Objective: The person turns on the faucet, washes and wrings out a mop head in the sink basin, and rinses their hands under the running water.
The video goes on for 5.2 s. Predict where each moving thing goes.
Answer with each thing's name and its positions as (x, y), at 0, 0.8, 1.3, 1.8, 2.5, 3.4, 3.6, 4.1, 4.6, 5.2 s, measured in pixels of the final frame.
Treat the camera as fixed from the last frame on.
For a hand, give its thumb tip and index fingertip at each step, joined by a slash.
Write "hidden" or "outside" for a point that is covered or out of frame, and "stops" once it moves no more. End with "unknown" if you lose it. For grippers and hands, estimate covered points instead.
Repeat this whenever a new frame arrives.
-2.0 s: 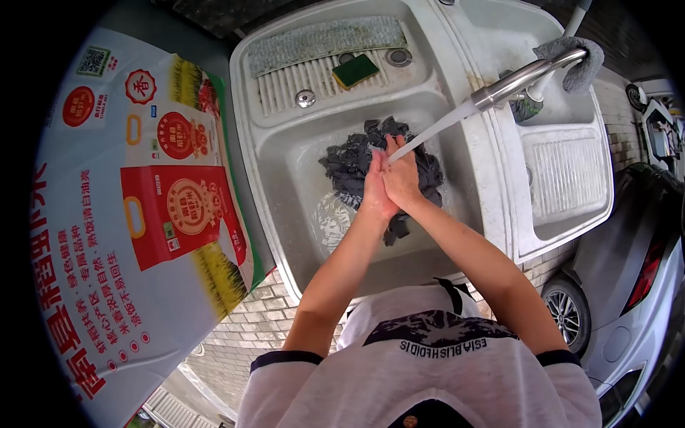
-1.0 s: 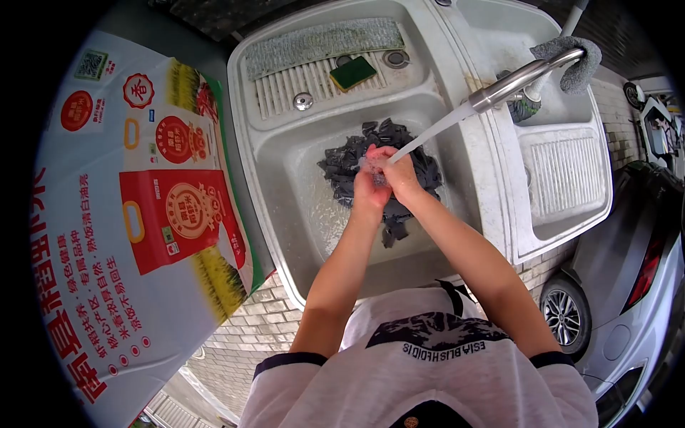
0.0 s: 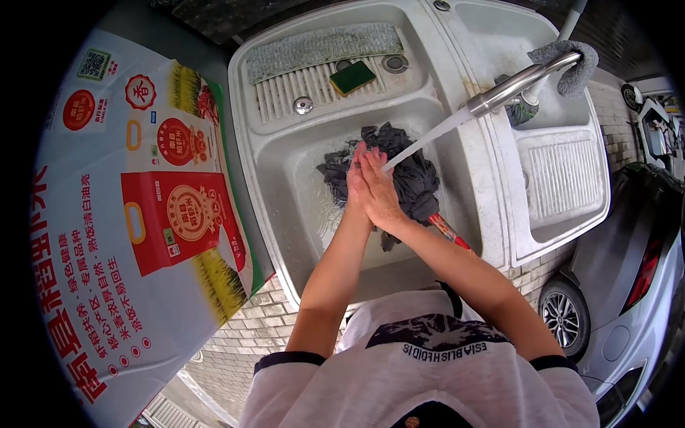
gray strip mop with red handle: (405, 184) (385, 200) (383, 188) (354, 248) (336, 206) (365, 209) (351, 204) (327, 172) (374, 180) (381, 158)
left hand: (355, 154)/(369, 142) (385, 135)/(381, 124) (361, 191)/(354, 194) (350, 201)/(383, 191) (360, 133)/(363, 118) (348, 200)/(356, 204) (355, 179)/(376, 171) (317, 127)/(341, 123) (367, 140)/(366, 126) (406, 196)/(397, 186)
right hand: (360, 174)/(363, 152) (405, 163)/(400, 157) (429, 226)/(437, 215) (438, 262)/(449, 267) (436, 205)/(441, 232) (431, 257)/(438, 249) (430, 254)/(436, 250) (438, 185)/(436, 214) (421, 215)/(435, 225) (401, 226)/(411, 200)

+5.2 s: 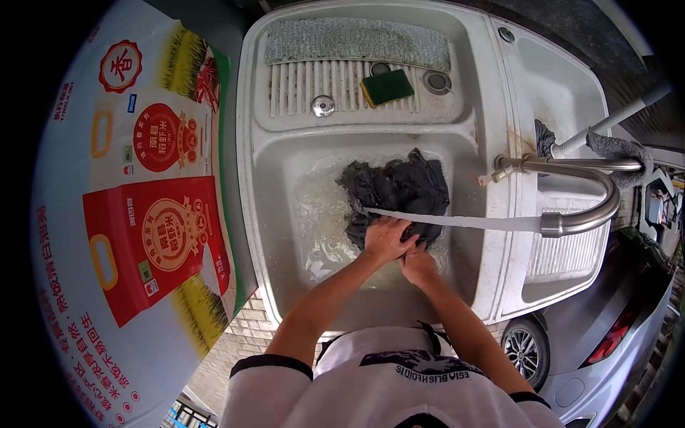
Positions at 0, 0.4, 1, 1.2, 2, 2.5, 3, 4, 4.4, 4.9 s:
gray strip mop with red handle: (401, 197) (403, 197) (401, 199) (405, 197) (395, 197) (401, 200) (386, 198) (394, 201) (396, 203) (387, 210)
left hand: (413, 235)/(406, 222) (395, 198)/(387, 184) (410, 229)/(406, 211) (406, 196)/(401, 181) (409, 225)/(403, 209) (431, 175)/(431, 156) (405, 231)/(399, 216) (405, 206)/(394, 200) (394, 181)/(388, 172) (365, 212)/(364, 213)
right hand: (397, 258)/(413, 232) (394, 249)/(410, 223) (395, 254)/(401, 238) (394, 247)/(406, 223) (396, 248)/(404, 237) (393, 246)/(408, 221) (394, 249)/(404, 230) (394, 247)/(406, 224) (391, 243)/(406, 217) (403, 240)/(408, 216)

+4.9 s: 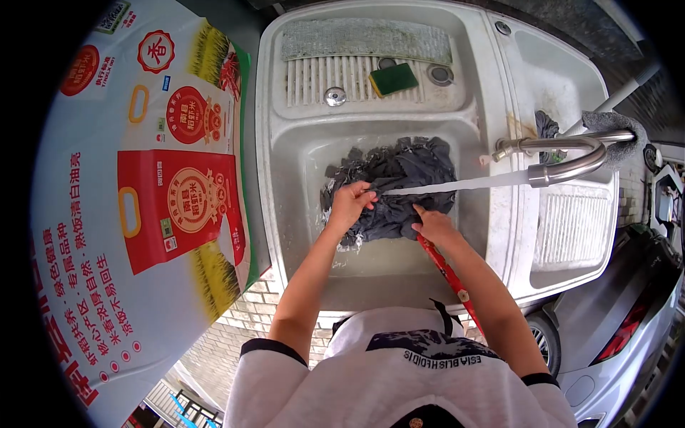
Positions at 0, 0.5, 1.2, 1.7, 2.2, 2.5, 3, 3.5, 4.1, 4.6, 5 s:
gray strip mop with red handle: (396, 193) (386, 208) (387, 186) (404, 190) (386, 187) (399, 194) (392, 209) (384, 212) (386, 216) (389, 215) (393, 217)
left hand: (374, 193)/(374, 194) (370, 194)/(372, 201) (390, 186)/(399, 194) (373, 170)/(385, 163) (400, 206)/(401, 201) (395, 169)/(387, 156) (387, 193)/(388, 206) (353, 184)/(360, 184) (371, 191)/(370, 189) (375, 190)/(374, 191) (384, 190)/(388, 185)
right hand: (411, 223)/(417, 200) (393, 182)/(397, 179) (388, 193)/(395, 199) (367, 190)/(382, 171) (399, 189)/(405, 169) (398, 247)/(394, 216) (397, 203)/(390, 179) (398, 195)/(396, 195) (397, 188)/(397, 182) (407, 183)/(402, 175) (398, 191)/(398, 176)

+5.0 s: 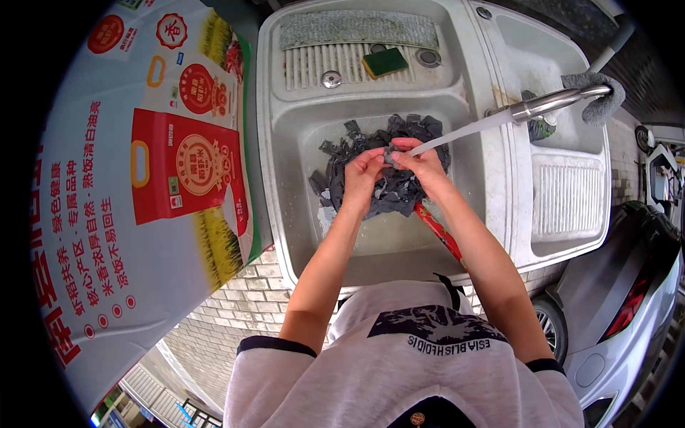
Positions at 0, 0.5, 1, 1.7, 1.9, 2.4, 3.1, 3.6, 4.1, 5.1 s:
gray strip mop with red handle: (392, 182) (392, 163) (391, 162) (390, 174) (392, 180) (400, 174) (412, 179) (405, 174) (410, 162) (401, 171)
left hand: (382, 155)/(386, 151) (380, 168)/(387, 169) (375, 169)/(384, 173) (350, 196)/(326, 189) (350, 199)/(348, 211) (338, 139)/(375, 132) (400, 134)/(394, 114) (373, 185)/(375, 192) (369, 131)/(392, 124) (410, 144)/(396, 124)
right hand: (396, 157)/(394, 144) (373, 179)/(375, 172) (371, 177)/(371, 170) (414, 222)/(425, 209) (420, 231)/(428, 228) (458, 224)/(455, 238) (452, 234)/(462, 236) (450, 249)/(455, 244) (467, 241)/(470, 250) (426, 223)/(434, 237)

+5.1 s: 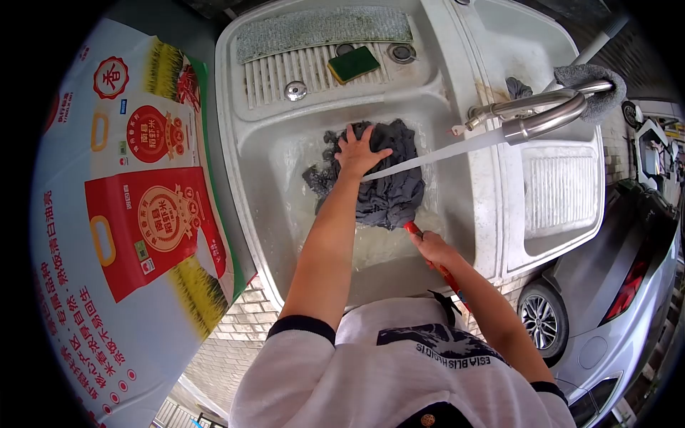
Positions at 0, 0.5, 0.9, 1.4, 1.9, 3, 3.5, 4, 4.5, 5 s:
gray strip mop with red handle: (381, 182) (381, 168) (383, 170) (371, 178) (373, 172) (364, 181) (368, 187) (369, 170) (366, 174) (364, 190)
left hand: (388, 152)/(371, 131) (384, 170)/(379, 161) (406, 146)/(403, 126) (387, 210)/(378, 199) (358, 144)/(343, 130) (354, 160)/(350, 162) (358, 177)/(354, 173) (368, 182)/(362, 174) (356, 146)/(345, 146) (366, 198)/(361, 188)
right hand: (412, 234)/(422, 246) (410, 234)/(424, 236) (408, 232)/(421, 235) (406, 233)/(419, 234) (407, 154)/(425, 148) (360, 160)/(361, 151) (371, 176)/(372, 166) (373, 180)/(371, 173) (365, 141)/(378, 124) (370, 206)/(367, 196)

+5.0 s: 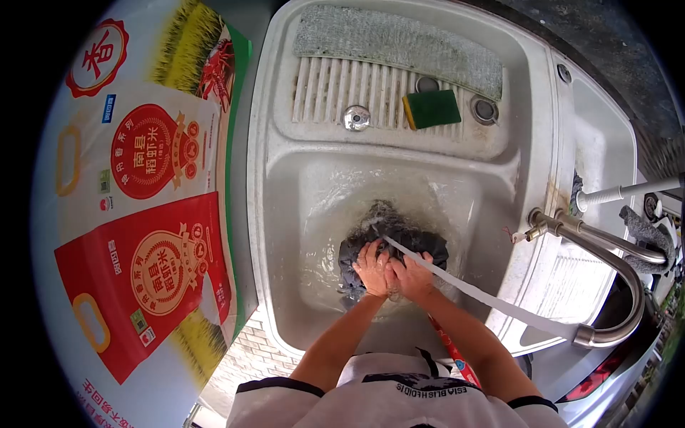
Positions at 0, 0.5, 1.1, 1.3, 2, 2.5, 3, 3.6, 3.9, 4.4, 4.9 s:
gray strip mop with red handle: (394, 250) (389, 243) (383, 282) (374, 273) (377, 256) (411, 318) (421, 247) (398, 293) (425, 306) (481, 325) (473, 301)
left hand: (394, 260)/(391, 246) (392, 206)/(385, 202) (379, 267)/(375, 252) (391, 260)/(392, 251) (346, 246)/(336, 228) (361, 264)/(398, 252) (338, 204)/(341, 191) (367, 250)/(397, 244) (397, 228)/(427, 225) (436, 228)/(447, 214) (435, 248)/(448, 252)
right hand: (395, 269)/(395, 258) (399, 214)/(399, 207) (413, 246)/(415, 243) (431, 255)/(432, 250) (424, 330)/(427, 321) (454, 424)/(454, 412) (457, 320)/(462, 320) (435, 398)/(447, 389) (452, 419)/(463, 412) (462, 410)/(467, 408) (452, 408)/(458, 406)

